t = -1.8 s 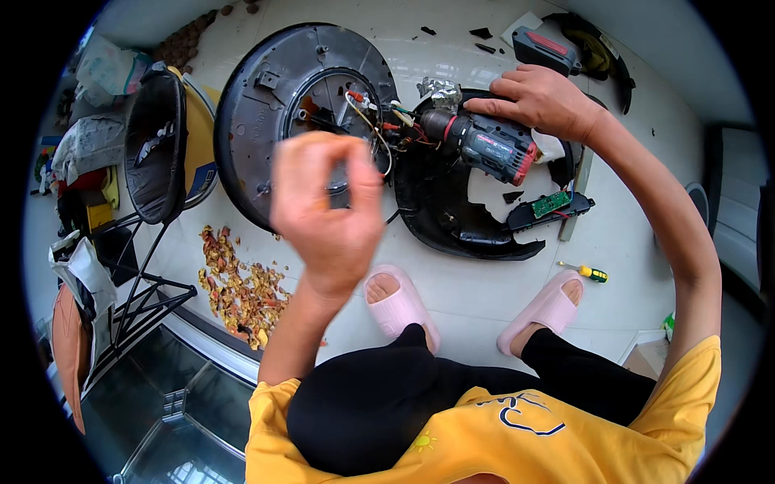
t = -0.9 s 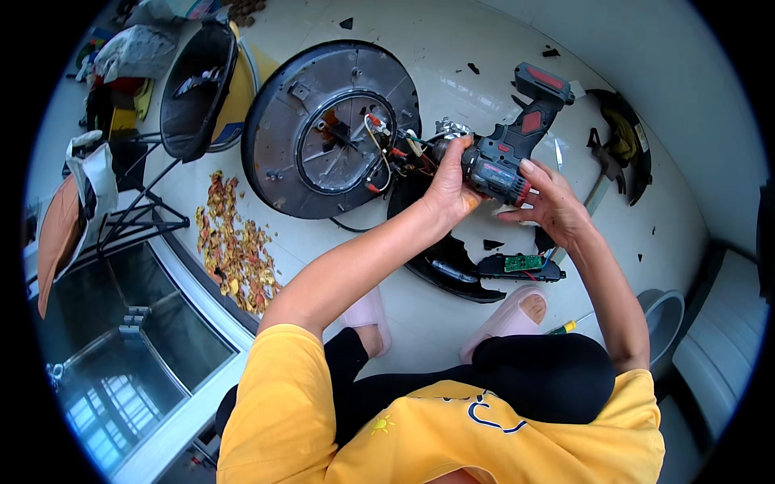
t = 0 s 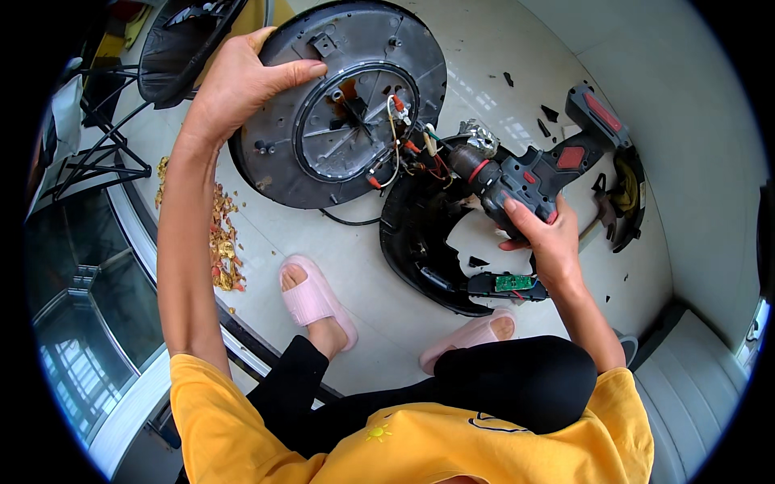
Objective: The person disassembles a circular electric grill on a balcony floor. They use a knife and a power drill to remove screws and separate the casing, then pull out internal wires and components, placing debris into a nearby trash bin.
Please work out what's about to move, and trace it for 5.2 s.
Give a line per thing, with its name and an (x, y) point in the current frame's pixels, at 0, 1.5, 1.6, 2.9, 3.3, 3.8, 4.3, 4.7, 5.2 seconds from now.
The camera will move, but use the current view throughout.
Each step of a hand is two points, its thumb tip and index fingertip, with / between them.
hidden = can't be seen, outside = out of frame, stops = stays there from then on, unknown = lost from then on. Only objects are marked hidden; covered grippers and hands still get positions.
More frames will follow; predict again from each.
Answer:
cordless power drill: (533, 175) (531, 185) (530, 185) (529, 182) (521, 185) (485, 232) (538, 192) (533, 183) (536, 183)
right hand: (510, 202)/(521, 192) (521, 203)/(519, 192) (522, 204)/(519, 193) (529, 195)/(517, 189) (534, 173)/(521, 179) (511, 221)/(500, 223) (524, 217)/(526, 199) (528, 201)/(524, 191) (530, 197)/(524, 190)

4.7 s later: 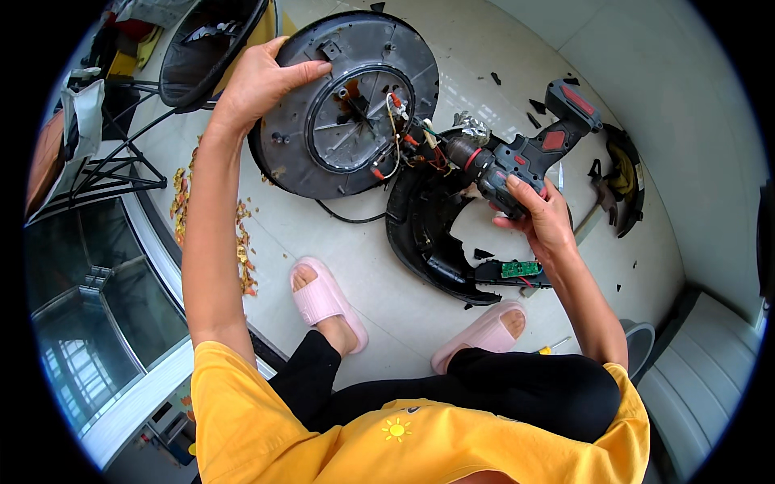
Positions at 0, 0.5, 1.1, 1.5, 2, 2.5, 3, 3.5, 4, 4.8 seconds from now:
cordless power drill: (518, 163) (521, 164) (522, 158) (484, 206) (521, 159) (523, 149) (523, 151) (524, 154) (524, 150) (495, 219)
left hand: (330, 70)/(315, 56) (328, 69)/(317, 55) (327, 72)/(316, 58) (325, 69)/(312, 56) (330, 69)/(315, 54) (326, 69)/(314, 54) (326, 67)/(315, 54) (327, 69)/(313, 54) (327, 71)/(316, 56) (326, 59)/(276, 11)
right hand: (513, 177)/(513, 173) (515, 173)/(512, 173) (510, 171)/(514, 170) (509, 187)/(494, 188) (506, 193)/(518, 174) (511, 175)/(521, 164) (512, 175)/(522, 167) (513, 177)/(521, 169) (518, 155)/(519, 158) (531, 222)/(543, 191)

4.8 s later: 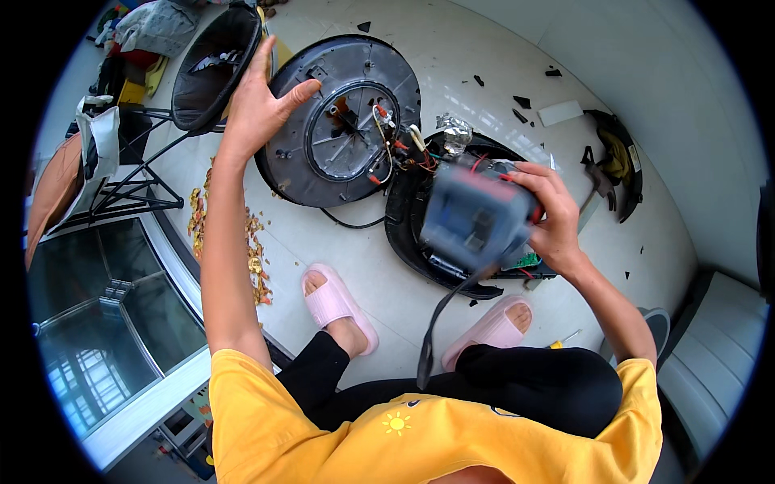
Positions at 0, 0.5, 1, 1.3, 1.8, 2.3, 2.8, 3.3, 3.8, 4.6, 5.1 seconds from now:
cordless power drill: (484, 212) (560, 210) (593, 260) (589, 271) (587, 270) (605, 282) (597, 275) stops
round grill body with metal plate: (340, 121) (334, 118) (334, 118) (334, 118) (334, 118) (334, 118) (334, 118) (337, 121) (343, 125) (343, 117) (364, 123)
left hand: (317, 83)/(272, 45) (401, 139)/(404, 137) (410, 143)/(407, 138) (406, 145)/(405, 139) (414, 136)/(412, 129) (405, 137)/(402, 133) (425, 197)/(424, 197) (391, 185)/(395, 186) (376, 178)/(386, 188) (359, 173)/(379, 184) (399, 145)/(398, 121)
right hand: (516, 209)/(520, 178) (557, 228)/(561, 213) (598, 270)/(593, 262) (595, 280)/(588, 272) (589, 273)/(571, 280) (583, 234)/(590, 225) (424, 137)/(429, 130) (461, 191)/(464, 187) (462, 152)/(468, 149) (549, 200)/(548, 192) (572, 267)/(577, 261)

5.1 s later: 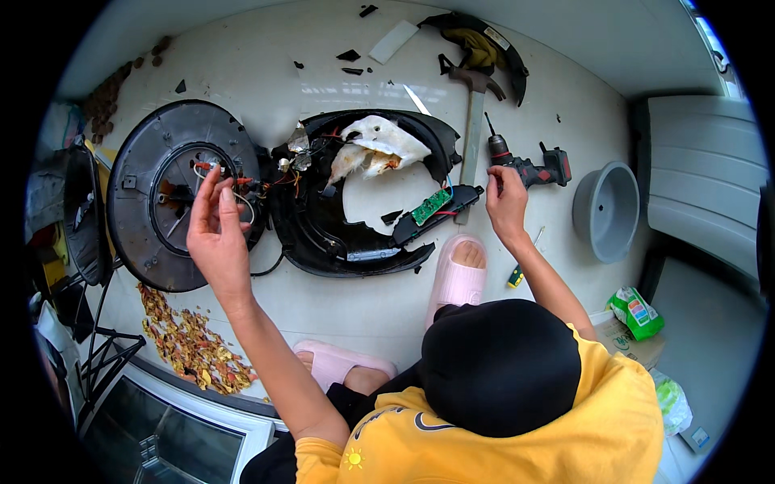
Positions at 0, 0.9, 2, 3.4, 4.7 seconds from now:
round grill body with metal plate: (188, 194) (185, 191) (180, 208) (188, 204) (181, 270)
black-handled knife: (421, 106) (461, 105) (292, 205) (287, 197) (297, 189)
left hand: (227, 190)/(216, 167) (124, 210)/(114, 209) (138, 217)/(136, 210) (143, 214)/(141, 207) (161, 325)/(146, 311)
right hand: (491, 177)/(491, 169) (455, 86)/(463, 82) (304, 232)/(309, 226) (301, 216)/(308, 221) (317, 205)/(328, 214)

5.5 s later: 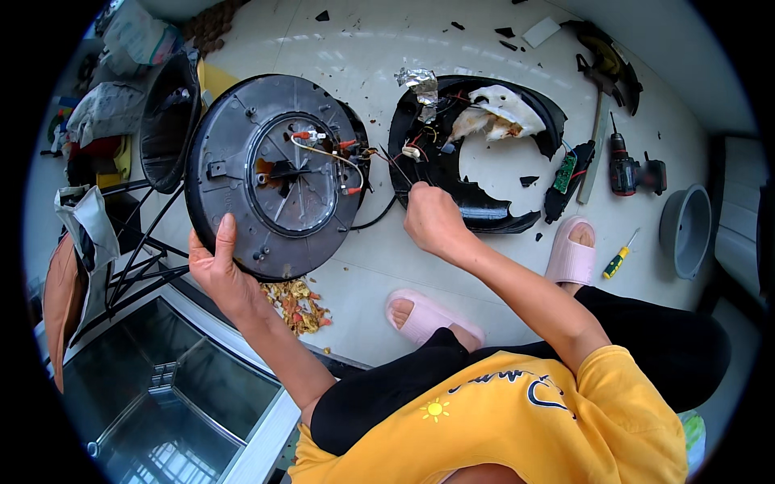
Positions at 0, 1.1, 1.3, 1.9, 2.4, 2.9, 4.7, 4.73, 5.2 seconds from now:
round grill body with metal plate: (276, 177) (299, 167) (305, 167) (300, 170) stops
broken black plastic casing: (470, 152) (470, 152) (470, 152) (470, 152) (470, 152) (470, 152) (453, 157) (454, 155) (465, 158)
black-handled knife: (401, 173) (392, 154) (387, 160) (376, 155) (368, 140) (357, 129) (509, 71) (510, 70) (532, 76)
left hand: (228, 218)/(216, 205) (234, 197)/(241, 197) (242, 201)/(250, 209) (353, 139)/(358, 130) (358, 137)/(355, 138) (350, 134)/(351, 135) (440, 230)/(439, 221) (439, 230)/(439, 221) (429, 225)/(431, 211)
right hand: (419, 207)/(424, 205) (398, 184)/(406, 191) (398, 189)/(406, 196) (378, 176)/(388, 184) (364, 169)/(371, 166) (364, 163)/(369, 159) (513, 87)/(520, 91) (516, 88)/(520, 92) (538, 97)/(537, 99)

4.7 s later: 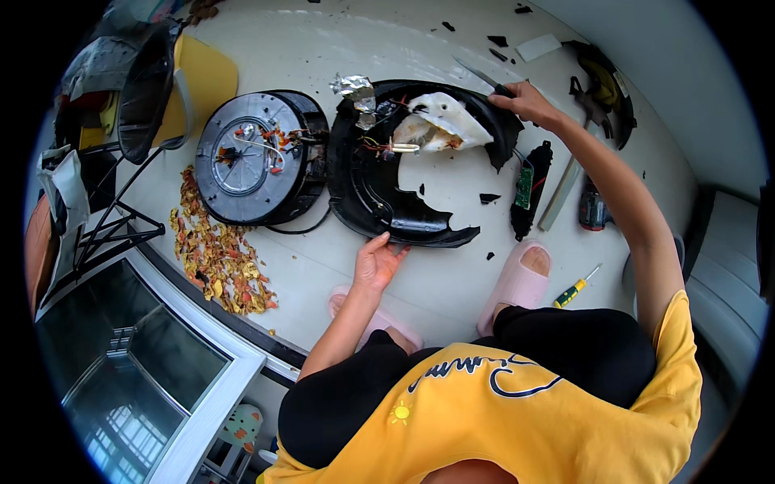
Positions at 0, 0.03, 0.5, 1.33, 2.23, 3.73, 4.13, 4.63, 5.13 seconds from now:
broken black plastic casing: (412, 163) (413, 161) (425, 166) (429, 144) (413, 170) (419, 154) (419, 151) (427, 152) (427, 152)
black-handled knife: (490, 82) (492, 81) (513, 91) (543, 140) (536, 215) (518, 107) (509, 99) (521, 144) (526, 137)
black panel with green circuit board: (528, 189) (528, 189) (528, 189) (525, 171) (508, 245) (478, 259) (484, 259) (519, 231) (514, 233)
left hand: (387, 235)/(389, 225) (386, 235)/(388, 225) (375, 230)/(381, 214) (369, 212)/(379, 196) (359, 230)/(353, 221) (478, 244)/(467, 247) (483, 239)/(470, 237) (520, 235)/(500, 218) (432, 113)/(430, 108)
right hand: (491, 99)/(498, 105) (493, 101)/(499, 106) (515, 114)/(514, 116) (519, 172)/(532, 171) (508, 238)/(519, 240) (497, 118)/(506, 130) (493, 113)/(503, 125) (509, 158)/(510, 165) (513, 152)/(513, 157)

